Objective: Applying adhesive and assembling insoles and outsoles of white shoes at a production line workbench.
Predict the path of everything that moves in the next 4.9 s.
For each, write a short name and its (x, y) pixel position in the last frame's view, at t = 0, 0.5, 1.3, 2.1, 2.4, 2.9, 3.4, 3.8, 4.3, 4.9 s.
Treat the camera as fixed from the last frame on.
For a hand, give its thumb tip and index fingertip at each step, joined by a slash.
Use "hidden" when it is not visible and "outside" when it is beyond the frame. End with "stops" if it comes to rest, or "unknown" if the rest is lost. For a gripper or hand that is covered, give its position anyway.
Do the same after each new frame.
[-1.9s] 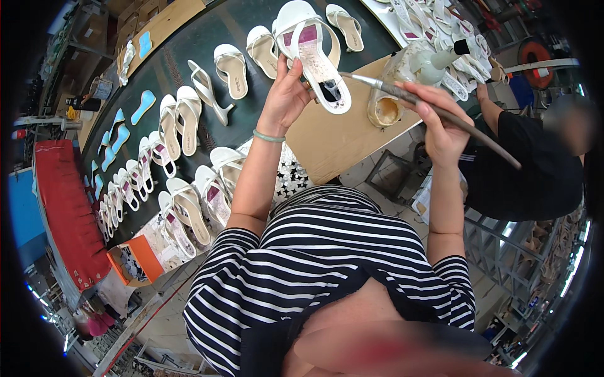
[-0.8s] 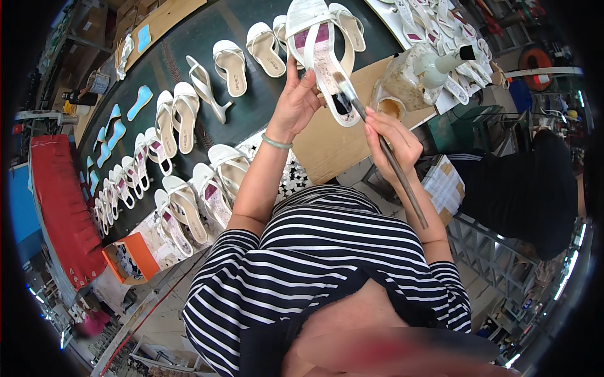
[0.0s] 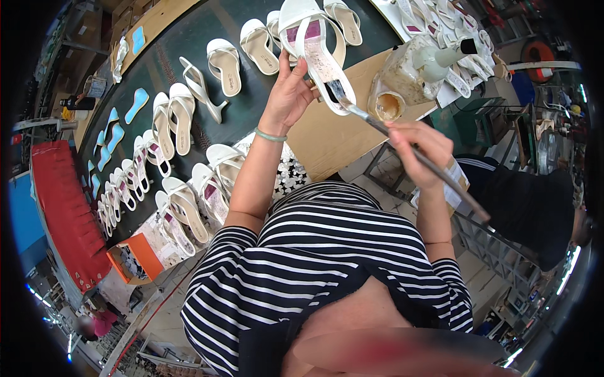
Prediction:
white sandal with purple patch: (316, 55) (332, 55) (304, 30) stops
long-handled glue brush: (415, 153) (528, 147) (422, 94) (276, 134) (282, 140) (296, 158) (210, 189) (208, 205) (214, 199) (228, 189)
white sandal with purple patch: (210, 193) (210, 193) (210, 193) (210, 193) (216, 200) (214, 205) (208, 211) (215, 199) (224, 186) (200, 174)
left hand: (300, 59)/(296, 41) (319, 51)/(329, 49) (303, 125)/(306, 131) (206, 240)/(212, 227) (203, 221)/(216, 204) (199, 229)/(214, 205) (194, 242)/(206, 216) (198, 234)/(204, 204) (202, 222)/(214, 194) (172, 211)/(195, 178)
right hand: (399, 132)/(399, 131) (542, 170)/(536, 148) (431, 96)/(422, 85) (267, 150)/(275, 149) (273, 159)/(288, 160) (294, 173)/(304, 172) (221, 211)/(222, 206) (209, 205)/(201, 207) (213, 201)/(211, 198) (232, 187)/(225, 182)

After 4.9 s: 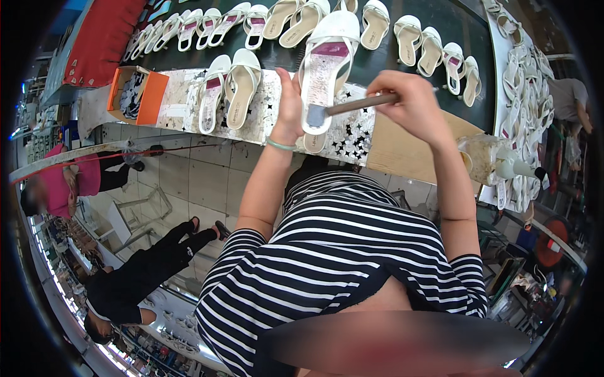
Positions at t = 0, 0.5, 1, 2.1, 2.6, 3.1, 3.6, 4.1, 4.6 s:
long-handled glue brush: (373, 101) (436, 131) (432, 136) (503, 203) (478, 189) (486, 189) (488, 195) (510, 166) (488, 125)
white sandal with purple patch: (327, 72) (322, 15) outside (348, 40) (378, 70) (383, 84) (384, 90) (385, 76) (384, 66)
left hand: (279, 69)/(326, 68) (267, 13)/(328, 12) outside (306, 39)/(348, 40) (352, 64)/(378, 73) (359, 77)/(380, 83) (365, 83)/(387, 89) (366, 77)/(380, 70) (366, 72)/(378, 57)
right hand: (378, 103)/(378, 95) (426, 132)/(428, 140) (425, 137)/(423, 142) (501, 177)/(490, 167) (474, 174)/(471, 174) (484, 172)/(477, 176) (493, 184)/(483, 185) (524, 182)/(517, 172) (500, 127)/(492, 115)

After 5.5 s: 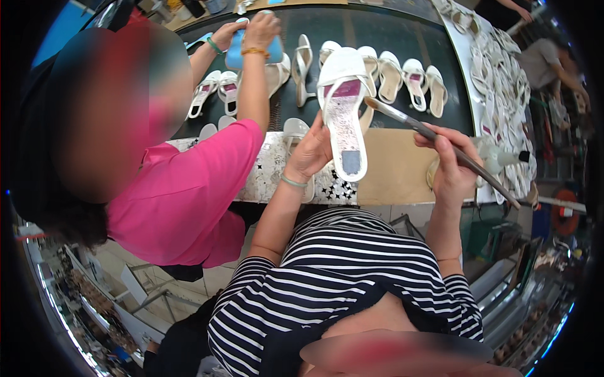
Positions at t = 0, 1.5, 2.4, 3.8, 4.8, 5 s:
long-handled glue brush: (444, 143) (411, 145) (416, 148) (411, 152) (455, 154) (481, 161)
white sandal with purple patch: (345, 111) (366, 113) (366, 111) (364, 115) (357, 132) (350, 151)
left hand: (330, 127)/(339, 104) (350, 123)/(352, 99) (353, 125)/(351, 96) (349, 130)/(349, 99) (346, 139)/(351, 122) (340, 153)/(346, 145)
right hand: (440, 139)/(437, 127) (385, 119)/(387, 111) (396, 112)/(398, 107) (378, 120)/(382, 115) (431, 144)/(430, 140) (485, 154)/(478, 149)

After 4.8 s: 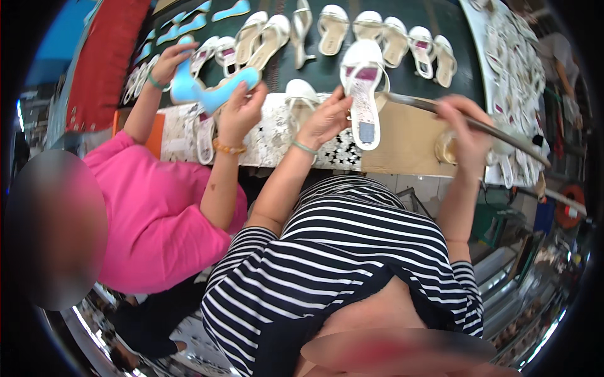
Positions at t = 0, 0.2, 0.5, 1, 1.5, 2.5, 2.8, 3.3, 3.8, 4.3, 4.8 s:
long-handled glue brush: (469, 123) (495, 136) (497, 169) (482, 169) (479, 164) (461, 94) (435, 54) (400, 46) (398, 45) (414, 51) (431, 72)
white sandal with purple patch: (363, 92) (355, 114) (353, 88) stops
light blue insole: (227, 90) (227, 90) (227, 90) (270, 90) (295, 94) (352, 121) (346, 128) (342, 131) (347, 130) (349, 126) (345, 122)
left hand: (351, 99)/(357, 83) (345, 116)/(351, 108) (353, 136)/(355, 135) (261, 89)/(260, 74) (292, 94)/(294, 86) (356, 104)/(356, 91) (355, 111)/(358, 98) (355, 116)/(361, 104) (356, 111)/(358, 101) (355, 106)/(354, 95) (347, 99)/(346, 89)
right hand: (443, 108)/(443, 104) (500, 129)/(492, 123) (491, 158)/(487, 154) (467, 156)/(467, 156) (468, 155)/(467, 156) (470, 89)/(462, 85) (407, 61)/(412, 58) (376, 60)/(382, 57) (374, 55)/(379, 52) (380, 64)/(384, 60) (392, 72)/(395, 67)

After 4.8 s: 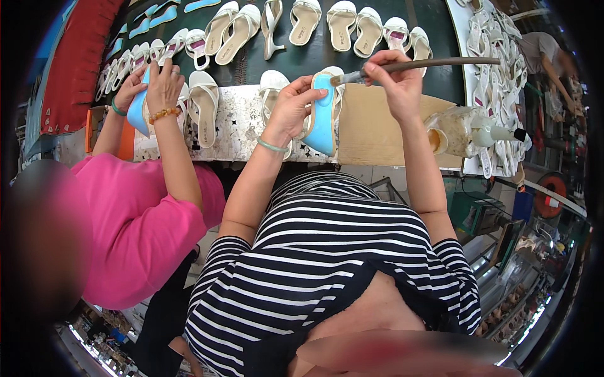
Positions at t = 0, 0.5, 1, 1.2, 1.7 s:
long-handled glue brush: (413, 64) (426, 51) (399, 36) (415, 39) (462, 68)
light blue insole: (322, 114) (320, 115) (316, 121) (306, 116) (215, 98)
left hand: (324, 91)/(323, 80) (326, 93)/(326, 82) (325, 100)/(330, 87) (315, 97)/(320, 85) (200, 79)/(193, 70)
right hand: (372, 63)/(376, 58) (376, 58)/(378, 48) (351, 62)/(351, 54) (362, 42)/(363, 35) (441, 54)/(438, 47)

